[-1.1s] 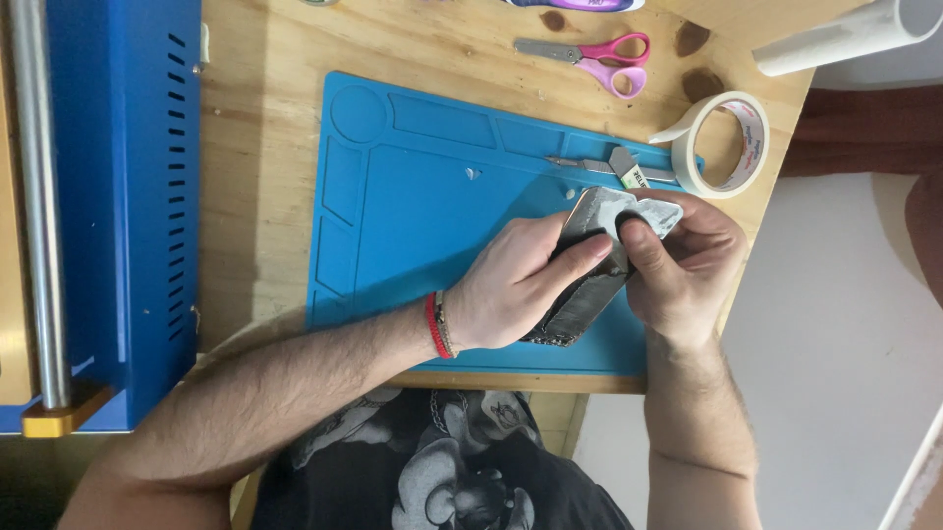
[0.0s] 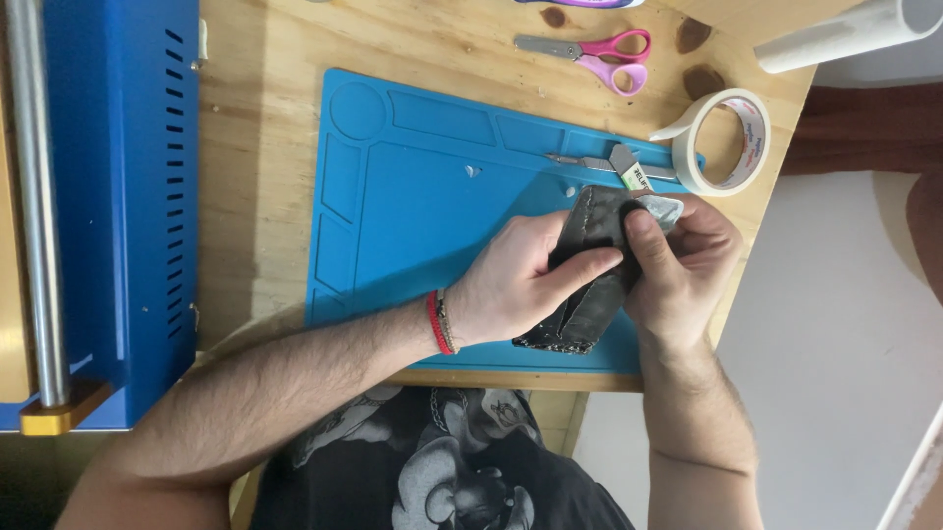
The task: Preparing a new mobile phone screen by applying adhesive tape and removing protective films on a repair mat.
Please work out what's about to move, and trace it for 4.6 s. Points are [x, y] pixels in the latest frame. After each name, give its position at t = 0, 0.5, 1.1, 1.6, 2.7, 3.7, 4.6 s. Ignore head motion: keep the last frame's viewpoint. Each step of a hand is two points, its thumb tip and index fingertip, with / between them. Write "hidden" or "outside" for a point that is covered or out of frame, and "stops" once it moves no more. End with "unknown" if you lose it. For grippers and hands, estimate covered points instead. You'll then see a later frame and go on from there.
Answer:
black cracked phone screen assembly: [595, 269] [593, 268] [595, 271] [593, 267] [591, 264] [486, 132] [537, 182]
left hand: [609, 246]/[603, 259] [600, 245]/[598, 258] [602, 247]/[600, 265] [604, 235]/[611, 254] [599, 223]/[606, 254] [459, 113]/[478, 84] [532, 150]/[561, 136]
right hand: [641, 209]/[644, 214] [645, 206]/[642, 220] [645, 205]/[642, 223] [630, 207]/[637, 210] [628, 207]/[626, 203] [501, 260]/[596, 150] [557, 247]/[565, 201]

